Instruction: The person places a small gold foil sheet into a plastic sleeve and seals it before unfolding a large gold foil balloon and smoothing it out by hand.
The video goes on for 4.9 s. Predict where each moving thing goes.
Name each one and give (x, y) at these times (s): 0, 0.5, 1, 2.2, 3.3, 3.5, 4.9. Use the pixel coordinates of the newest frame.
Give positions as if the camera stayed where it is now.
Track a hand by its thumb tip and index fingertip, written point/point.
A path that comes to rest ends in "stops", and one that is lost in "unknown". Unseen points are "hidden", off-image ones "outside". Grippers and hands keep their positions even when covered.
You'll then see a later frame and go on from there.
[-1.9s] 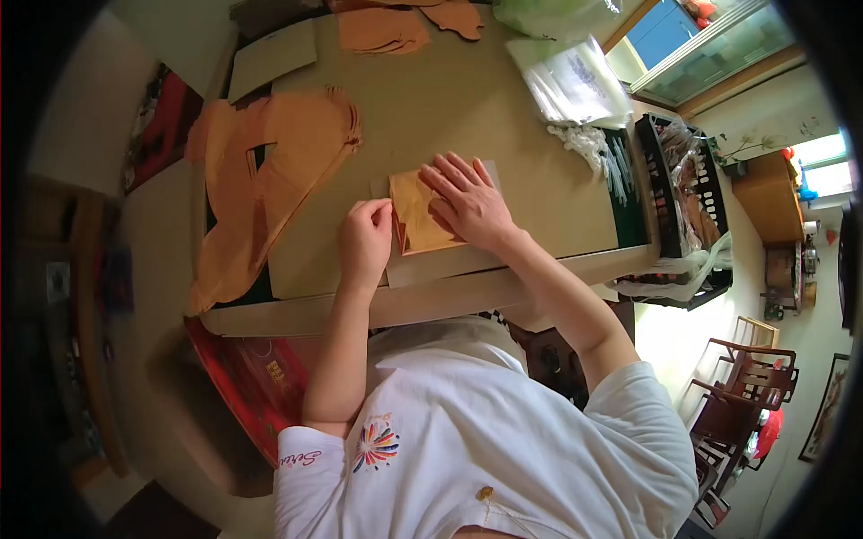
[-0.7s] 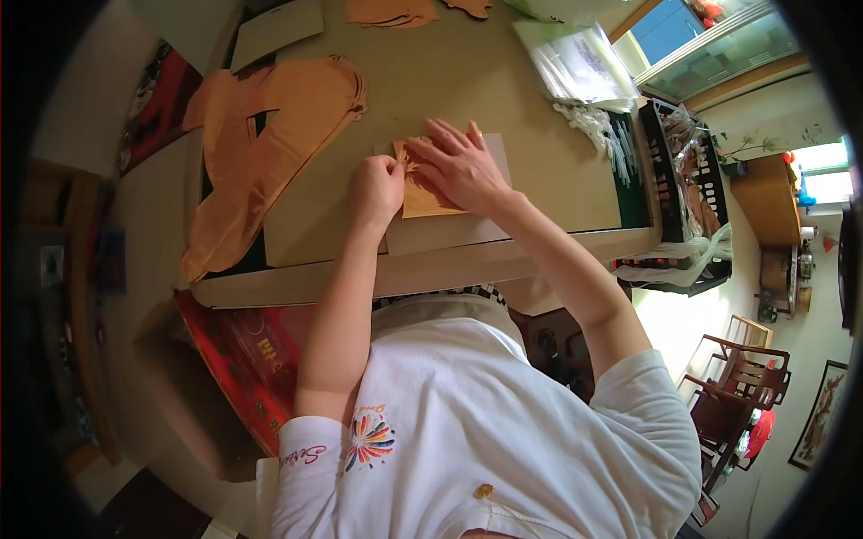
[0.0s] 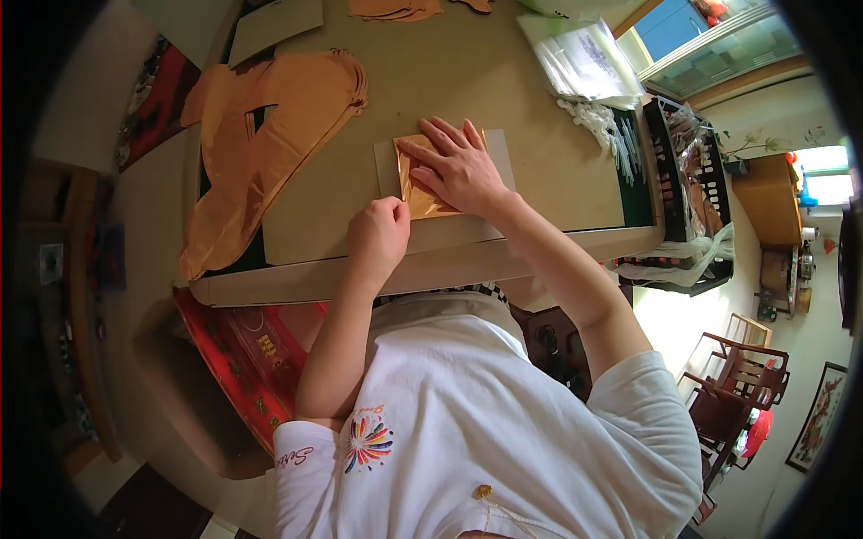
left hand: (403, 205)/(398, 216) (405, 171)/(399, 162) (408, 190)/(413, 213) (416, 231)/(410, 202) (422, 187)/(395, 150) (421, 193)/(392, 156) (431, 184)/(403, 143)
right hand: (415, 173)/(405, 143) (424, 168)/(412, 142) (417, 178)/(403, 158) (419, 176)/(401, 156) (424, 175)/(410, 148) (423, 177)/(406, 152) (436, 164)/(444, 124)

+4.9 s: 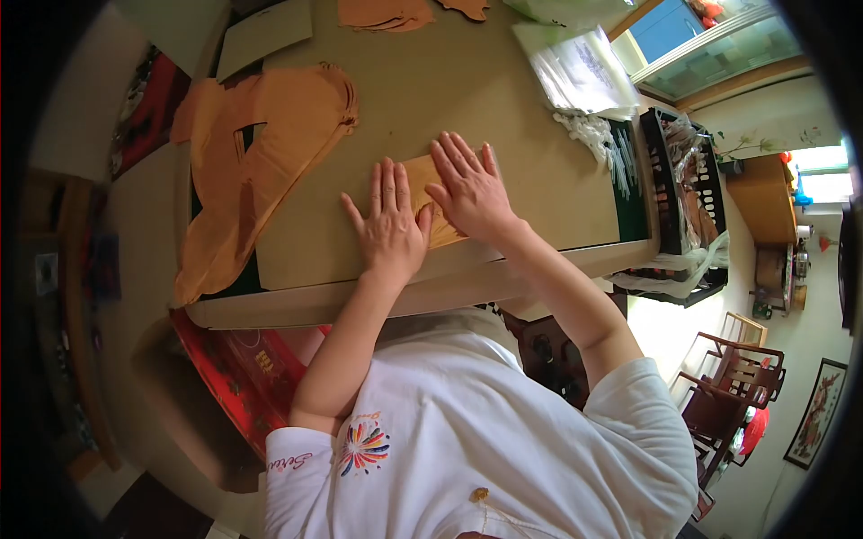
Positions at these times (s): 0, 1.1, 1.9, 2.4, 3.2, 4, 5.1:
folded gold foil balloon: (431, 202) (445, 198) (445, 198) (446, 198) (439, 197) (424, 200) (453, 191)
grey backing card: (438, 213) (438, 213) (438, 213) (438, 213) (438, 194) stops
right hand: (430, 186)/(438, 143) (526, 241)/(526, 214) (473, 172)/(477, 141) (514, 160)/(512, 156) (478, 132)/(472, 128) (439, 183)/(458, 140) (494, 169)/(477, 151)

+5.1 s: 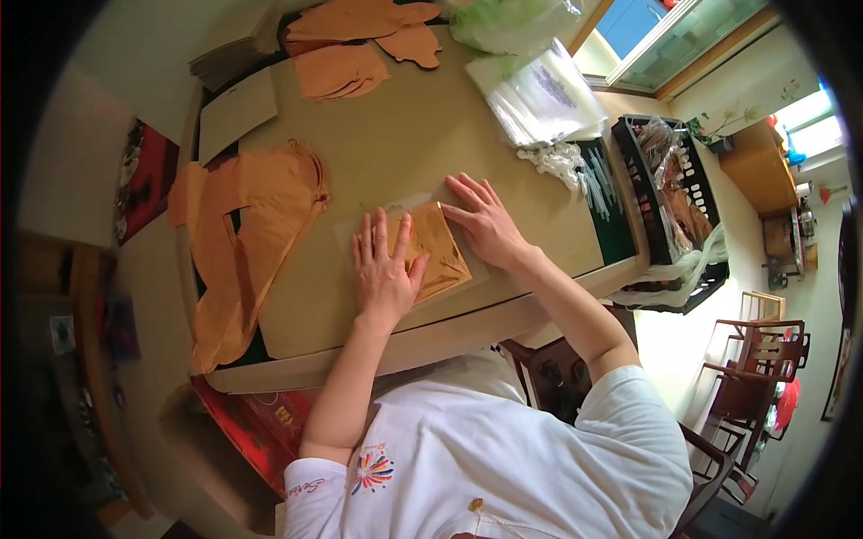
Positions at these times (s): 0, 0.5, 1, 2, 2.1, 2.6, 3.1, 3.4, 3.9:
right hand: (463, 222)/(443, 208) (445, 205)/(436, 194) (451, 218)/(454, 212) (450, 209)/(452, 205) (449, 203)/(454, 201) (448, 206)/(445, 203) (444, 212)/(446, 217) (438, 206)/(450, 213) (445, 213)/(447, 206)

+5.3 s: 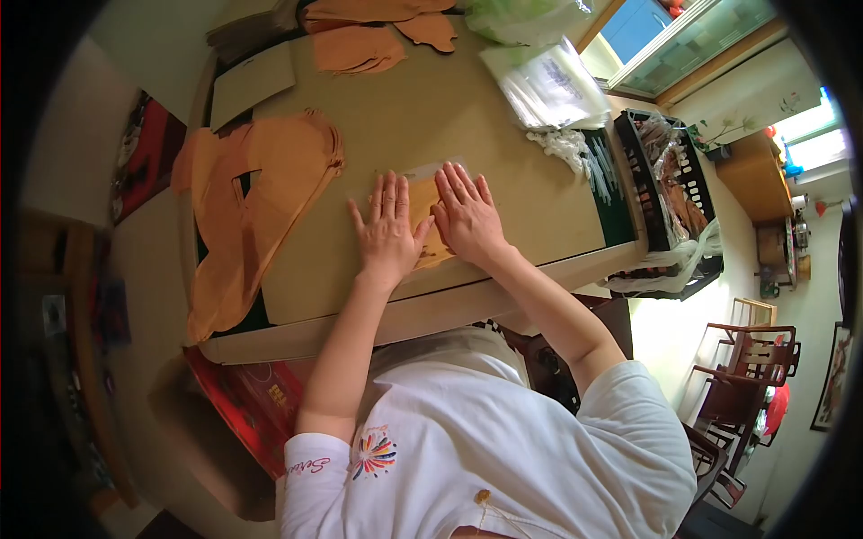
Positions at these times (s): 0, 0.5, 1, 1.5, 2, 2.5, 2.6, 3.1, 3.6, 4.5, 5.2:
left hand: (428, 220)/(400, 177) (410, 223)/(372, 187) (395, 211)/(376, 177) (435, 235)/(430, 196) (430, 243)/(433, 199) (419, 229)/(418, 193) (419, 229)/(418, 191) (419, 231)/(418, 193) (418, 228)/(413, 189) (415, 225)/(415, 194) (422, 238)/(427, 214)
right hand: (436, 207)/(443, 173) (438, 207)/(448, 171) (436, 207)/(447, 170) (482, 249)/(467, 231) (483, 267)/(456, 249) (468, 273)/(428, 261) (468, 270)/(431, 259) (460, 271)/(429, 261) (431, 235)/(428, 224) (429, 233)/(427, 224) (535, 173)/(537, 169)

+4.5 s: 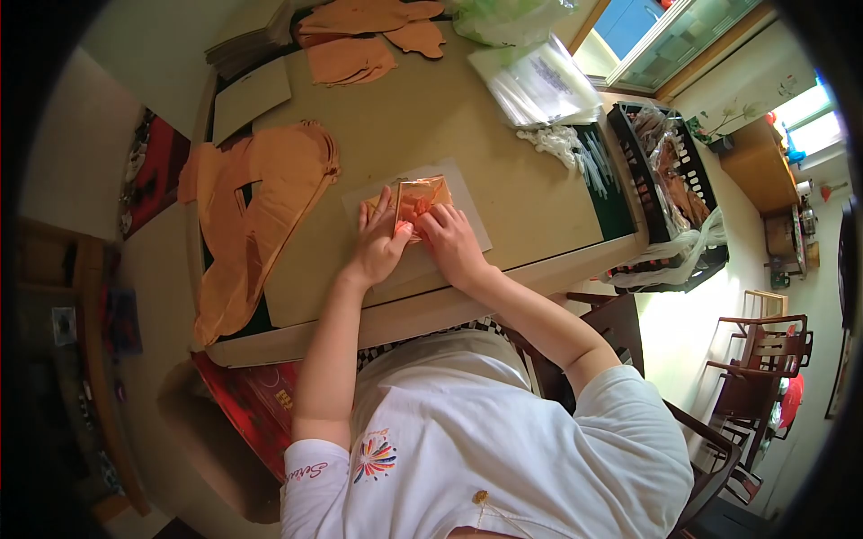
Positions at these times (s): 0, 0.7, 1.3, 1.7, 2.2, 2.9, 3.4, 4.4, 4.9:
folded gold foil balloon: (411, 212) (415, 212) (413, 214) (417, 217) (427, 220) (424, 219) (414, 225) (423, 220) (499, 180)
grey backing card: (417, 221) (417, 221) (417, 221) (417, 221) (417, 221) (417, 221) (417, 221) (418, 219) (496, 183)
clear plastic sleeve with printed warning: hidden hidden hidden hidden hidden (493, 81) (388, 118) stops
left hand: (408, 226)/(408, 197) (416, 239)/(421, 216) (416, 237)/(419, 199) (438, 252)/(425, 203) (438, 252)/(430, 204) (437, 253)/(426, 198) (436, 251)/(418, 197) (437, 251)/(416, 195) (398, 145)/(398, 135)
right hand: (423, 234)/(421, 225) (526, 170)/(528, 166) (441, 234)/(433, 224) (440, 255)/(429, 235) (534, 146)/(536, 138) (524, 85)/(522, 82) (418, 192)/(398, 165) (442, 202)/(450, 183) (528, 169)/(529, 157)

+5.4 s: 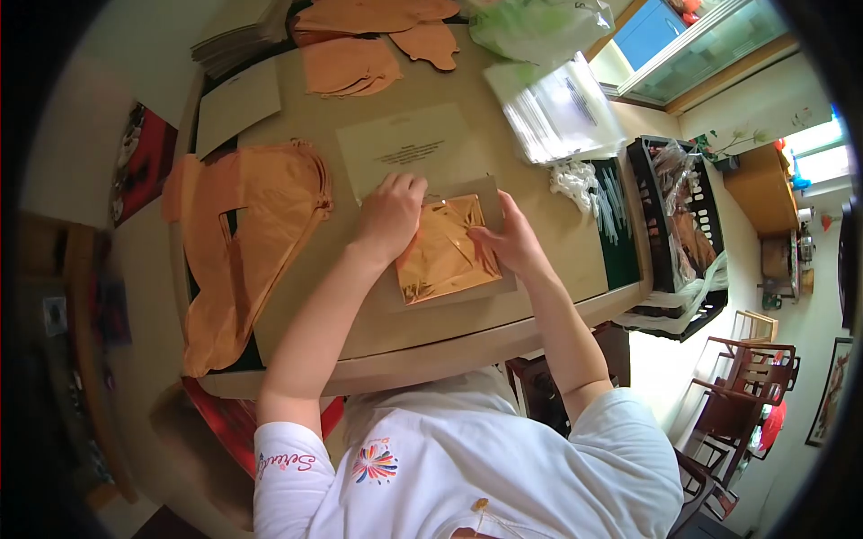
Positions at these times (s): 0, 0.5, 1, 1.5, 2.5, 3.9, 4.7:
folded gold foil balloon: (446, 249) (442, 261) (447, 263) (452, 263) (434, 243) (453, 282) (444, 285)
grey backing card: (446, 245) (441, 259) (445, 261) (451, 263) (437, 249) (452, 285) (443, 286)
clear plastic sleeve with printed warning: (407, 162) (401, 175) (398, 178) (402, 178) (407, 185) (430, 221) (424, 223)
left hand: (415, 200)/(418, 193) (421, 208)/(431, 193) (420, 208)/(433, 195) (428, 212)/(441, 196) (378, 240)/(383, 220) (391, 276)/(398, 257) (378, 273)/(392, 252)
right hand: (472, 224)/(491, 187) (496, 239)/(496, 219) (495, 232)/(493, 213) (503, 233)/(496, 217) (427, 272)/(421, 239) (523, 317)/(523, 301) (474, 325)/(442, 305)

